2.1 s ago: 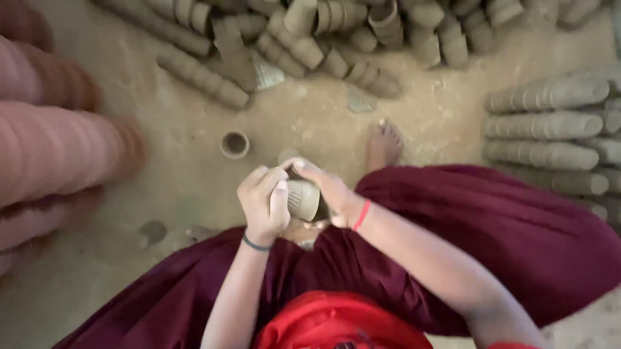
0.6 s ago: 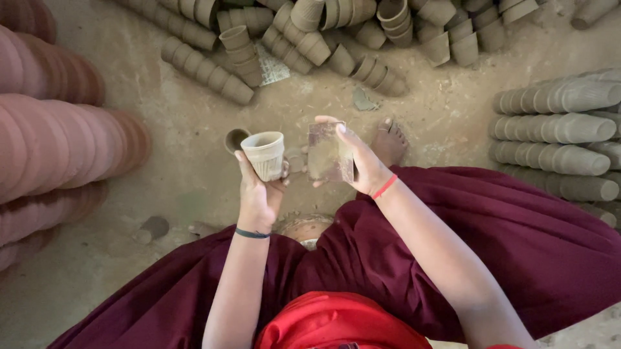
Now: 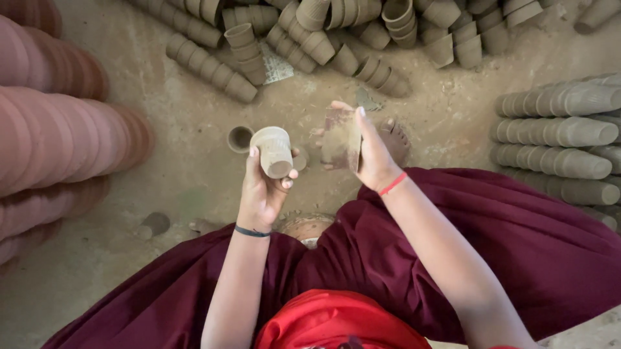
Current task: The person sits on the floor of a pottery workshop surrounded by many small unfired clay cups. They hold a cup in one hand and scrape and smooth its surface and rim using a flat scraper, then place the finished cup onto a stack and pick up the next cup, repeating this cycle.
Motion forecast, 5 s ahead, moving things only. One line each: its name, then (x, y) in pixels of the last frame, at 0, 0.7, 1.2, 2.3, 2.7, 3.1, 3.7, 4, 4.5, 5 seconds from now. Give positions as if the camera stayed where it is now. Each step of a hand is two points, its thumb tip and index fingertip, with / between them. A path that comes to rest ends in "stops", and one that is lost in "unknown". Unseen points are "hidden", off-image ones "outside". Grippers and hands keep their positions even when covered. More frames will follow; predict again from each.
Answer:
flat square scraper: (341, 139) (317, 161) hidden (310, 169) (314, 168) (314, 169) (330, 159) (326, 146) (325, 159) (323, 209)
ribbed clay cup: (273, 152) (292, 156) (283, 165) (299, 172) (298, 172) (295, 172) (291, 172) (288, 167) (269, 166) (279, 170)
left hand: (250, 147)/(279, 139) (289, 164)/(298, 156) (285, 162)/(289, 165) (296, 167)/(299, 173) (295, 166)/(301, 170) (290, 163)/(296, 168) (281, 164)/(291, 163) (292, 165)/(296, 162) (282, 169)/(281, 166) (296, 189)/(284, 187)
right hand: (363, 109)/(334, 105) (296, 177)/(294, 126) (305, 179)/(297, 145) (320, 187)/(311, 179) (323, 183)/(319, 168) (319, 184)/(318, 166) (337, 155)/(326, 141) (343, 126)/(330, 120) (351, 168)/(333, 143) (322, 202)/(307, 192)

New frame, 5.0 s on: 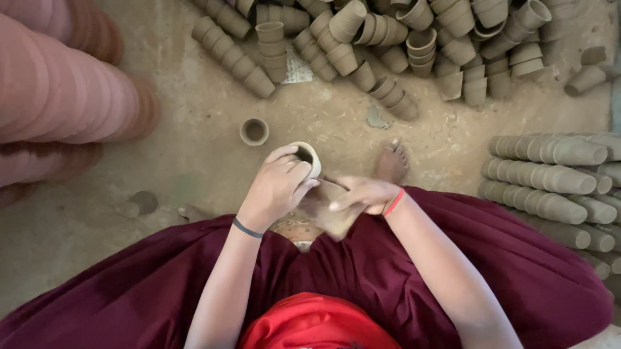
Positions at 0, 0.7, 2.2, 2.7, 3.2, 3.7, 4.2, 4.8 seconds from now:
flat square scraper: (332, 207) (312, 166) (313, 165) (346, 177) (320, 160) (334, 166) (342, 158) (351, 150)
left hand: (317, 182)/(307, 177) (302, 161)/(303, 159) (298, 154)/(300, 162) (294, 155)/(300, 156) (300, 155)/(306, 156) (307, 158)/(312, 152) (295, 155)/(300, 165) (301, 149)/(299, 155)
right hand: (334, 200)/(317, 189) (328, 188)/(321, 152) (327, 185)/(324, 152) (324, 189)/(319, 156) (330, 174)/(328, 142) (345, 176)/(340, 167) (344, 183)/(342, 179) (357, 162)/(354, 154)

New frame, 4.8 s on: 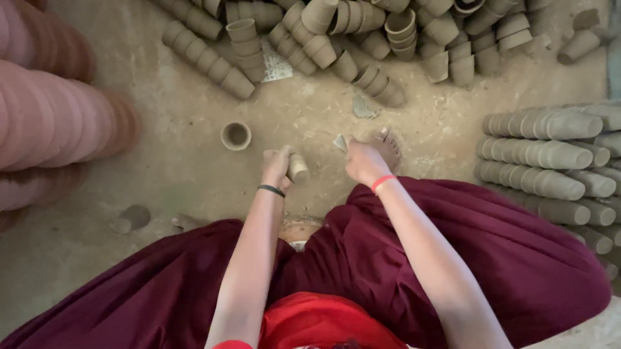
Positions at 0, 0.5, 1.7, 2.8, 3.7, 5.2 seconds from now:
flat square scraper: (342, 143) (318, 167) (286, 142) (308, 186) (299, 190) (352, 145)
ribbed clay cup: (297, 168) (292, 161) (273, 171) (288, 192) (285, 191) (298, 160)
left hand: (291, 147)/(290, 152) (287, 144)/(278, 144) (274, 143)/(293, 146) (286, 168)/(297, 157) (288, 173)/(295, 168) (312, 169)/(297, 154)
right hand: (349, 156)/(346, 148) (317, 168)/(314, 164) (268, 217)/(273, 145) (305, 165)/(293, 153) (293, 196)/(295, 165) (372, 109)/(347, 113)

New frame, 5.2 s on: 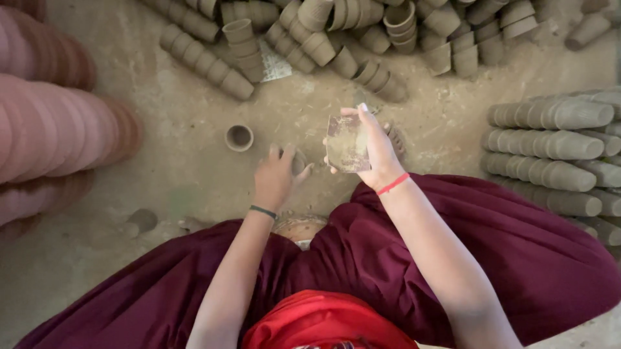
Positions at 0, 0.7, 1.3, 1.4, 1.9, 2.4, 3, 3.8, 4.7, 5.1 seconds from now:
flat square scraper: (347, 143) (346, 143) (344, 144) (341, 141) (300, 169) (310, 182) (338, 160) (356, 135) (297, 182) (292, 190)
small clay cup: (239, 138) (236, 138) (237, 139) (239, 140) (289, 178) (298, 189) (273, 161) (290, 161) hidden hidden
small clay cup: hidden hidden (251, 145) (251, 145) (251, 145) (251, 145) (251, 145) (247, 151) (287, 187) (285, 182)
left hand: (309, 170)/(293, 155) (256, 149)/(220, 126) (247, 141)/(228, 131) (242, 140)/(232, 126) (284, 153)/(303, 152) (291, 178)/(296, 165) (260, 157)/(263, 150) (250, 170)/(246, 155) (274, 172)/(284, 162) (281, 165)/(294, 165)
right hand: (365, 107)/(341, 112) (366, 103)/(336, 110) (362, 103)/(335, 107) (361, 107)/(335, 106) (285, 203)/(289, 150) (298, 179)/(289, 167) (340, 127)/(326, 134) (377, 101)/(352, 103) (292, 166)/(283, 150) (292, 193)/(295, 157)

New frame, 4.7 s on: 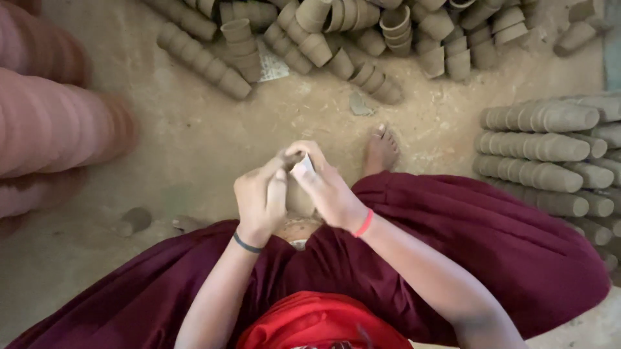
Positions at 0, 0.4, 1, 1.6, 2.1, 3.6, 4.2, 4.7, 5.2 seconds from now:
flat square scraper: (303, 184) (297, 192) (367, 146) (313, 142) (232, 130) (233, 158) (234, 170) (230, 171) (250, 172)
small clay cup: (294, 189) (292, 184) (280, 167) hidden hidden hidden hidden hidden hidden
stack of upside-down clay cups: (301, 165) (301, 165) (301, 165) (301, 165) (300, 157) (579, 292) (558, 273) (567, 265) (582, 280)
left hand: (280, 174)/(289, 164) (287, 167)/(299, 168) (285, 165)/(273, 155) (282, 160)/(270, 131) (223, 136)/(224, 128) (230, 158)/(228, 152) (229, 171)/(227, 168) (225, 176)/(223, 180) (243, 177)/(243, 176)
right hand: (299, 168)/(289, 153) (298, 195)/(301, 160) (392, 110)/(370, 113) (337, 104)/(313, 92) (292, 177)/(301, 145) (487, 243)/(510, 234) (462, 230)/(484, 225) (440, 209)/(462, 200) (436, 193)/(460, 175)

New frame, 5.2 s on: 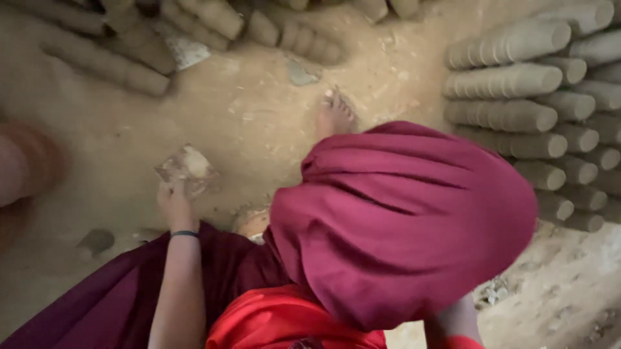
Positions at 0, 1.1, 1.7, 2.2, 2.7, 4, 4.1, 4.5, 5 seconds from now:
flat square scraper: (187, 170) (198, 153) (199, 150) (202, 149) (198, 150) (198, 152) (199, 151) (202, 156) (206, 160)
short stack of clay cups: (310, 44) (276, 47) (219, 95) stops
left hand: (181, 176)/(182, 176) (194, 159)/(194, 161) (194, 157)/(197, 162) (199, 158)/(199, 163) (194, 157)/(196, 164) (194, 159)/(194, 159) (194, 158)/(195, 161) (197, 160)/(199, 167) (201, 166)/(201, 168)
right hand: (392, 146)/(413, 121) (297, 62)/(281, 29) (210, 30)/(204, 20) (174, 12)/(157, 1) outside (217, 10)/outside outside outside outside

